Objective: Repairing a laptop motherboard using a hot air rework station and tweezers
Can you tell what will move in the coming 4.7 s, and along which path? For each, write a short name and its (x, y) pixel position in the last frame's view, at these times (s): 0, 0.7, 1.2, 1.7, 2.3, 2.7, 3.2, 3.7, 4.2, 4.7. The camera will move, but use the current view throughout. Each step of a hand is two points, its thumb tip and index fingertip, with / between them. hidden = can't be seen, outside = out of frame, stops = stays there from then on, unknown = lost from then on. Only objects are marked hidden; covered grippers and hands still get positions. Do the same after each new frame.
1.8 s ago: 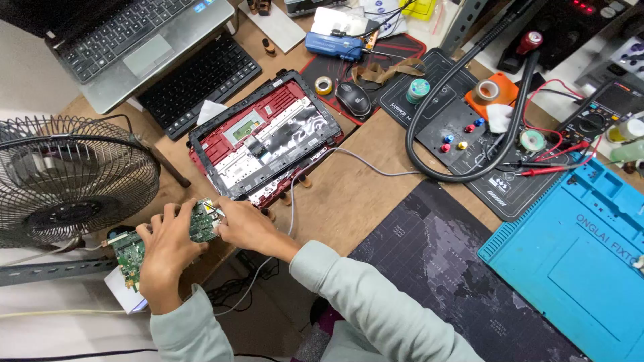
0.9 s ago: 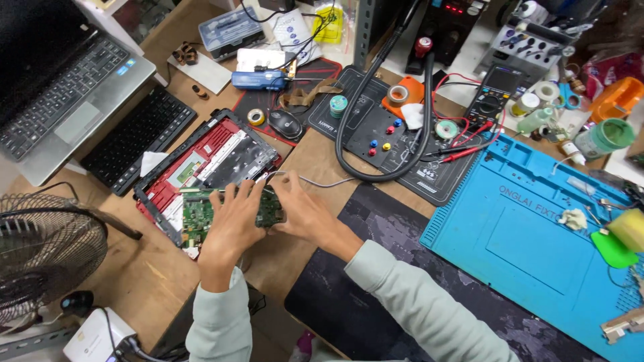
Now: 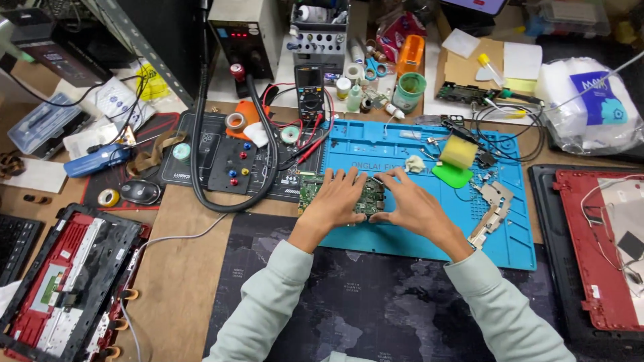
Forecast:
green laptop motherboard: (342, 198) (386, 194) (385, 194) (381, 196) (394, 179) (386, 189) (380, 193) (375, 182) stops
small amber flux bottle with white cap: (391, 109) (391, 109) (391, 109) (391, 109) (391, 109) (391, 109) (391, 109) (391, 109) (406, 107) (414, 160)
left hand: (362, 216)/(364, 175) (390, 219)/(396, 179) (358, 194)/(359, 166) (354, 200)/(359, 175) (354, 186)/(359, 194) (354, 209)/(360, 206) (357, 217)/(357, 179) (346, 163)/(348, 152) (345, 161)/(348, 154) (348, 167)/(352, 162)
right hand: (373, 220)/(377, 177) (401, 224)/(409, 183) (445, 192)/(439, 180) (413, 197)/(417, 180) (422, 198)/(418, 188) (424, 210)/(410, 200) (417, 191)/(413, 183) (397, 124)/(408, 116) (405, 114)/(412, 109) (408, 161)/(410, 153)

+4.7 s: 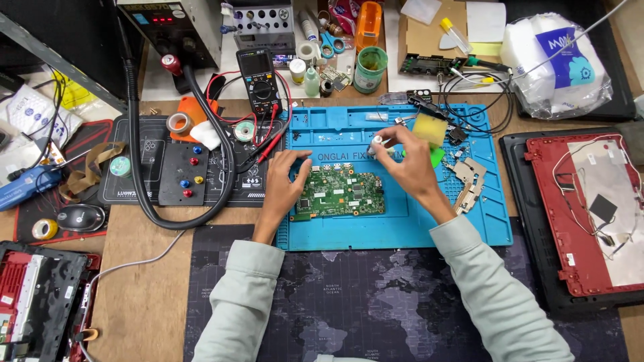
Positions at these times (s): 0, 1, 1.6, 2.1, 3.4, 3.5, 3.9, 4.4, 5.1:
small amber flux bottle with white cap: (380, 145) (398, 161) (396, 162) (394, 162) (375, 182) (373, 187) stops
left hand: (311, 161)/(314, 154) (320, 221)/(300, 166) (320, 220)/(301, 165) (320, 219)/(300, 165) (323, 203)/(304, 154) stops
right hand: (374, 147)/(375, 138) (394, 165)/(394, 161) (394, 166)/(392, 162) (391, 167)/(391, 162) (374, 186)/(370, 176) (370, 189)/(367, 181) stops

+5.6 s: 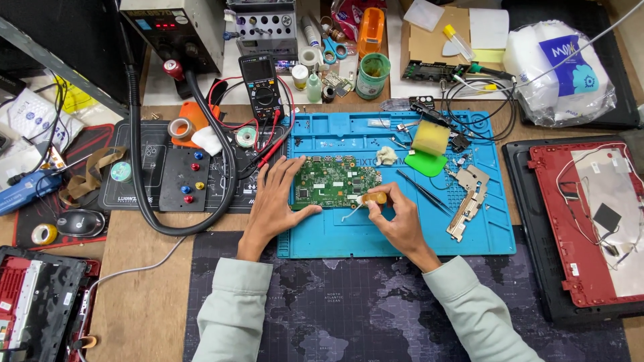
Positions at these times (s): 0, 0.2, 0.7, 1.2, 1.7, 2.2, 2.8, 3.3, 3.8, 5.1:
small amber flux bottle with white cap: (373, 198) (373, 198) (372, 199) (372, 198) (372, 198) (372, 199) (375, 199) (371, 202) (370, 202) (367, 98)
left hand: (323, 210)/(306, 159) (324, 211)/(306, 159) (324, 210)/(307, 159) (323, 210)/(308, 159) (323, 209)/(308, 160) (324, 211)/(308, 160) (324, 210)/(308, 161) (324, 209)/(309, 160) (323, 209)/(309, 161) (325, 176)/(317, 158)
right hand: (371, 202)/(370, 193) (371, 202)/(370, 193) (370, 203)/(369, 194) (370, 203)/(370, 195) (370, 202)/(370, 195) (371, 201)/(369, 195) (372, 202)/(372, 195) (368, 206)/(367, 197) (368, 205)/(366, 197) (367, 107)/(365, 95)

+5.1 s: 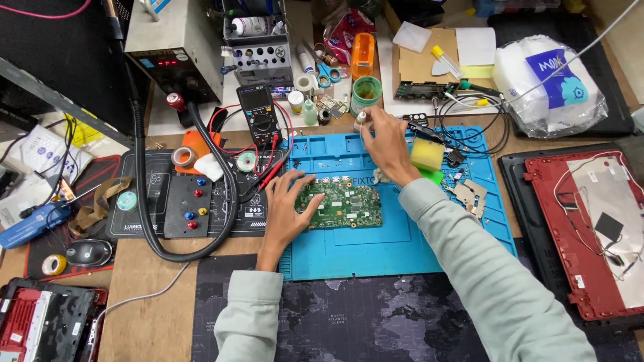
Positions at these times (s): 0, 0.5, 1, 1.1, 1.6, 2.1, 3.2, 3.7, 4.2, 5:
small amber flux bottle with white cap: (361, 120) (358, 123) (358, 123) (358, 123) (358, 123) (358, 123) (358, 123) (358, 123) (358, 123) (369, 200)
black tweezers: (449, 194) (449, 194) (446, 231) (447, 234) (413, 248) (401, 233) (390, 222) (396, 228) (370, 143) (356, 233)
left hand: (323, 196)/(315, 179) (322, 196)/(316, 180) (322, 197)/(317, 180) (321, 198)/(316, 180) (322, 209)/(316, 184) (321, 206)/(311, 180) (325, 213)/(319, 183) stops
right hand: (362, 128)/(360, 116) (387, 152)/(385, 148) (423, 211)/(422, 202) (425, 211)/(422, 203) (394, 198)/(394, 183) (394, 201)/(393, 187) (390, 204)/(396, 196) (397, 200)/(394, 192) (351, 138)/(371, 122) (367, 208)/(367, 195)

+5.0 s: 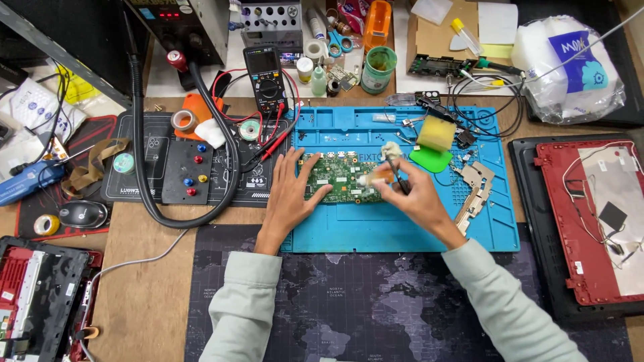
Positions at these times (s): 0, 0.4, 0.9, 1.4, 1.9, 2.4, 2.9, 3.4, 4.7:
small amber flux bottle with white cap: (377, 176) (371, 200) (370, 203) (369, 203) (369, 204) (372, 198) (382, 128) (364, 96) (363, 97)
black tweezers: (399, 179) (388, 203) (381, 204) (379, 206) (380, 205) (385, 202) (397, 136) (374, 93) (236, 148)
left hand: (332, 185)/(320, 154) (333, 187)/(323, 154) (333, 187)/(323, 154) (334, 188)/(323, 154) (334, 188)/(324, 154) (333, 188)/(324, 156) (332, 186)/(322, 156) (332, 187)/(321, 155) (154, 66)/(121, 56)
right hand: (375, 183)/(376, 170) (368, 206)/(370, 195) (367, 210)/(367, 200) (366, 211)/(367, 200) (367, 211)/(367, 201) (370, 208)/(374, 195) (375, 139)/(376, 126) (365, 102)/(366, 90) (225, 152)/(241, 161)

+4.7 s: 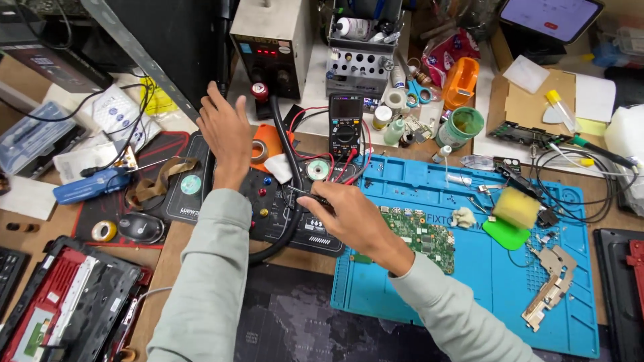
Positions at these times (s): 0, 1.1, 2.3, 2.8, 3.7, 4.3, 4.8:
black tweezers: (315, 198) (340, 214) (502, 263) (502, 265) (506, 258) (486, 255) (342, 242)
black hot air gun with hose: (222, 50) (215, 53) (491, 264) (469, 244) (398, 264) (392, 252) (237, 273)
left hand: (241, 96)/(213, 83) (208, 107)/(192, 102) (369, 271)/(385, 262) (412, 321)/(411, 286) (407, 264)/(403, 247) (410, 247)/(405, 239) (244, 243)/(227, 246)
right hand: (305, 201)/(317, 211) (335, 216)/(325, 211) (469, 266)/(482, 249) (455, 261)/(465, 249) (498, 264)/(477, 249) (481, 266)/(465, 243) (336, 252)/(329, 250)

